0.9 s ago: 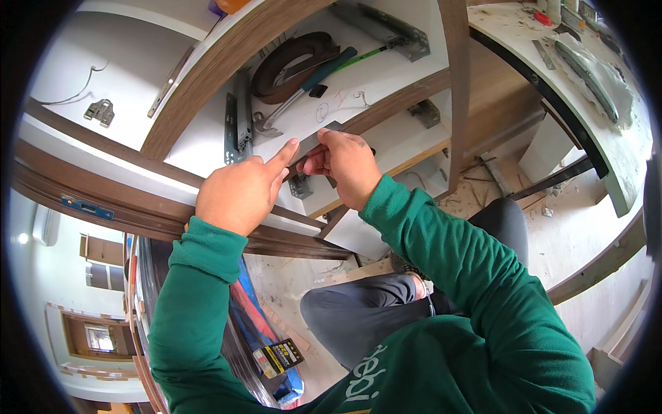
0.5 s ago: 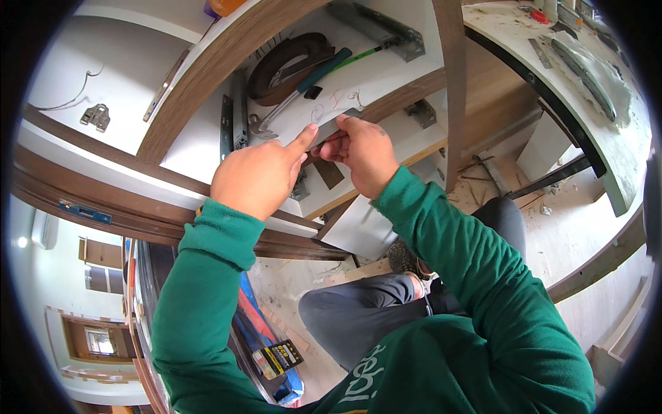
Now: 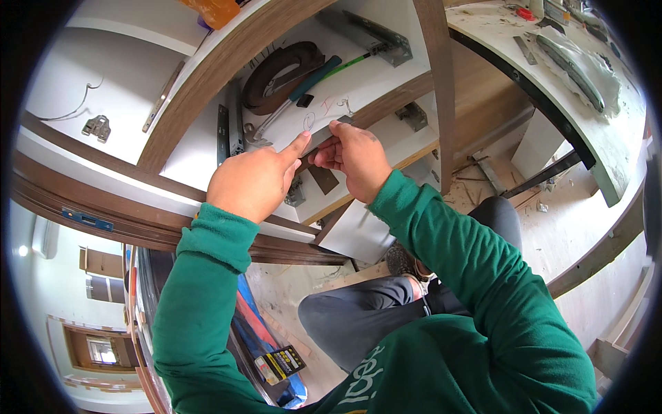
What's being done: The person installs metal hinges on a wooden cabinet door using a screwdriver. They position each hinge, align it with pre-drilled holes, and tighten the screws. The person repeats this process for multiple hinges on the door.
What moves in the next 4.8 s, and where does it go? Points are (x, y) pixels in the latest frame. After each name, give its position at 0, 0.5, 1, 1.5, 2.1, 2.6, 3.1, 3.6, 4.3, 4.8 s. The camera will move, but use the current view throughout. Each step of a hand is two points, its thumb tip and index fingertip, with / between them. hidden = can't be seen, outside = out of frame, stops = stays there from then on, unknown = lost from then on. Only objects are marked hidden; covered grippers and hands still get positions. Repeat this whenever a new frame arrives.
flat grey metal scraper blade: (320, 137) (321, 133) (321, 132) (316, 137) (317, 134) (322, 131) (326, 131) (330, 123) (338, 123) (344, 123)
left hand: (292, 165)/(306, 136) (296, 160)/(307, 132) (297, 159)/(306, 132) (293, 161)/(304, 134) (295, 158)/(305, 132) (297, 156)/(308, 131) (305, 154)/(313, 129) (307, 149)/(316, 125) (317, 148)/(323, 124) (326, 149)/(331, 124)
right hand: (334, 124)/(321, 137) (336, 122)/(323, 134) (336, 118)/(323, 132) (330, 122)/(318, 137) (331, 123)/(320, 134) (335, 121)/(323, 132) (339, 118)/(326, 128) (343, 113)/(330, 123) (350, 110)/(336, 122) (358, 112)/(344, 121)

